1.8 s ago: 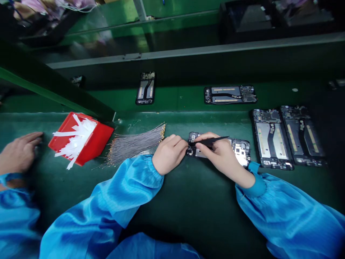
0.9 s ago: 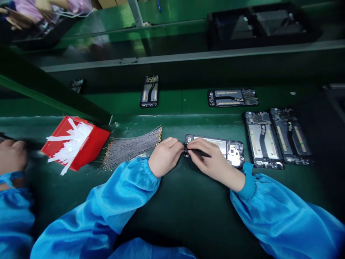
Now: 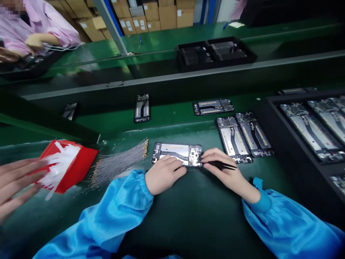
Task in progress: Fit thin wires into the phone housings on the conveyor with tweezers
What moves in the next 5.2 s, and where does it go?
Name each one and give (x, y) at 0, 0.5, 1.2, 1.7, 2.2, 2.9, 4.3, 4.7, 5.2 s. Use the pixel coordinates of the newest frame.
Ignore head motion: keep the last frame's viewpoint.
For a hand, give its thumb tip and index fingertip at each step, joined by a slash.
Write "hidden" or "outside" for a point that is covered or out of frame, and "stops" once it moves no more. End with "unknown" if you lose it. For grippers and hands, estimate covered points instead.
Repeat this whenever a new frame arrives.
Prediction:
black tweezers: (220, 165) (220, 162) (218, 164) (212, 158) (200, 159) (195, 160) (193, 155) (192, 153) (191, 151)
left hand: (184, 170)/(183, 171) (190, 167)/(190, 168) (189, 168)/(190, 169) (189, 164)/(190, 165) (189, 165)/(194, 164) (188, 173)/(195, 169) (182, 167)/(188, 170) (182, 171)/(187, 176) (181, 163)/(184, 166)
right hand: (206, 165)/(202, 163) (207, 166)/(205, 163) (206, 167)/(204, 165) (209, 162)/(199, 157) (203, 163)/(190, 148) (201, 162)/(190, 149) (193, 163)/(190, 148) stops

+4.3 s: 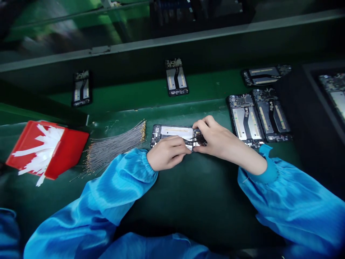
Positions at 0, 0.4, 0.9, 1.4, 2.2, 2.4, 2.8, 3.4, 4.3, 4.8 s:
black tweezers: (197, 139) (196, 137) (195, 134) (192, 135) (189, 135) (197, 104) hidden hidden (186, 140) (192, 138)
open black phone housing: (178, 137) (178, 137) (178, 137) (178, 137) (178, 137) (180, 139) (174, 113) (172, 85) stops
open black phone housing: (176, 77) (176, 77) (176, 77) (176, 77) (176, 77) (176, 77) (199, 69) (196, 120) (201, 141) (201, 141)
left hand: (185, 153)/(191, 155) (184, 157)/(190, 161) (184, 148)/(187, 151) (184, 147)/(186, 150) (183, 152)/(185, 156) (186, 160)/(189, 159) (192, 138)/(193, 124) (142, 131)/(143, 124) (162, 147)/(164, 148) (169, 145)/(170, 147)
right hand: (196, 147)/(195, 131) (196, 147)/(195, 131) (196, 146)/(194, 131) (194, 146)/(195, 133) (192, 144)/(193, 132) (191, 109)/(198, 98) (194, 85)/(206, 79) (186, 148)/(189, 132) (179, 141)/(179, 142) (181, 143)/(178, 141)

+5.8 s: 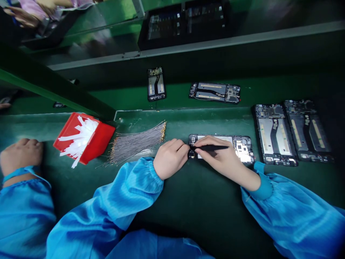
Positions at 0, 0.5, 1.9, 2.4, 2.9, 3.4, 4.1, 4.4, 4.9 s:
black tweezers: (210, 147) (209, 150) (250, 163) (248, 165) (248, 158) (221, 153) (217, 151) stops
left hand: (188, 150)/(186, 152) (186, 151)/(186, 151) (205, 163)/(205, 162) (206, 163)/(206, 162) (206, 159)/(207, 160) (204, 156)/(212, 155) (204, 166)/(214, 164) (205, 166)/(213, 162) (198, 159)/(208, 161)
right hand: (198, 150)/(195, 148) (204, 149)/(201, 148) (230, 164)/(230, 162) (229, 166)/(227, 163) (233, 159)/(227, 159) (221, 159)/(210, 142) (220, 158)/(210, 142) (220, 158)/(209, 141) (217, 158)/(211, 142)

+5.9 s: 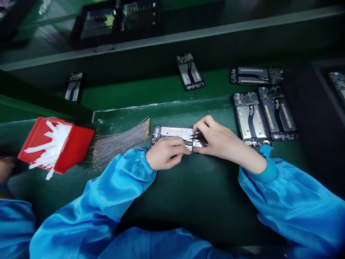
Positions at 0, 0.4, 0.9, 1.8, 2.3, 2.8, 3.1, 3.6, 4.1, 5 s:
black tweezers: (197, 137) (193, 138) (192, 139) (201, 106) (198, 125) (195, 144) (194, 156) (180, 147) (189, 133) (190, 131)
open black phone housing: (180, 138) (180, 138) (180, 138) (179, 140) (168, 92) (168, 80) stops
open black phone housing: (189, 72) (189, 72) (189, 72) (189, 72) (209, 65) (208, 98) (202, 122) (201, 134) stops
left hand: (182, 153)/(190, 155) (182, 151)/(189, 153) (181, 146)/(185, 149) (182, 162)/(187, 159) (188, 120)/(187, 106) (141, 128)/(140, 126) (148, 145)/(147, 145) (167, 141)/(168, 143) stops
right hand: (196, 147)/(195, 132) (196, 146)/(194, 137) (194, 146)/(194, 136) (196, 107)/(203, 97) (205, 82)/(218, 74) (200, 118)/(212, 106) (190, 152)/(190, 135) (178, 147)/(181, 141) (181, 138)/(177, 135) (182, 137)/(178, 135)

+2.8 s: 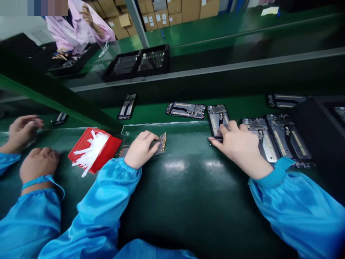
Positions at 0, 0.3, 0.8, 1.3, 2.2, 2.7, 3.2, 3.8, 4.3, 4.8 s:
black tweezers: (206, 161) (204, 173) (191, 163) (201, 150) (202, 149) (202, 150) (202, 150) (199, 157) (240, 151) (252, 165)
open black phone housing: (219, 122) (213, 142) (212, 153) (211, 152) (211, 152) (211, 152) (211, 152) (211, 152) (204, 154) (199, 155)
left hand: (159, 142)/(158, 140) (163, 157)/(162, 157) (180, 155)/(181, 157) (182, 156)/(182, 157) (183, 156)/(183, 158) (183, 156)/(183, 158) (183, 156)/(183, 158) (181, 155)/(181, 156) (197, 167)/(197, 169) (212, 167)/(210, 168)
right hand: (211, 138)/(223, 128) (201, 168)/(201, 153) (190, 163)/(193, 157) (193, 154)/(190, 151) (195, 153)/(191, 151) (195, 154)/(191, 152) (195, 154)/(191, 152) (195, 157)/(190, 155) (234, 154)/(233, 152) (234, 166)/(237, 163)

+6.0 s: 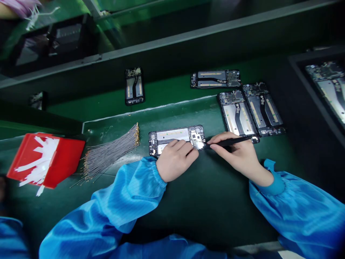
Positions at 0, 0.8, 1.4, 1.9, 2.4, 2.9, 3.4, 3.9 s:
black tweezers: (231, 142) (208, 139) (208, 139) (201, 138) (202, 139) (197, 138) (196, 134) (192, 133)
left hand: (193, 152)/(192, 153) (192, 145)/(192, 146) (193, 155)/(201, 152) (193, 156)/(199, 151) (184, 153)/(193, 151) (185, 154)/(193, 151) (185, 154)/(189, 153) (186, 154)/(190, 154)
right hand: (213, 147)/(212, 144) (204, 142)/(191, 129) (204, 146)/(192, 131) (203, 146)/(189, 129) (202, 145)/(190, 127) (199, 147)/(188, 129) (194, 147)/(188, 128) (194, 145)/(189, 130)

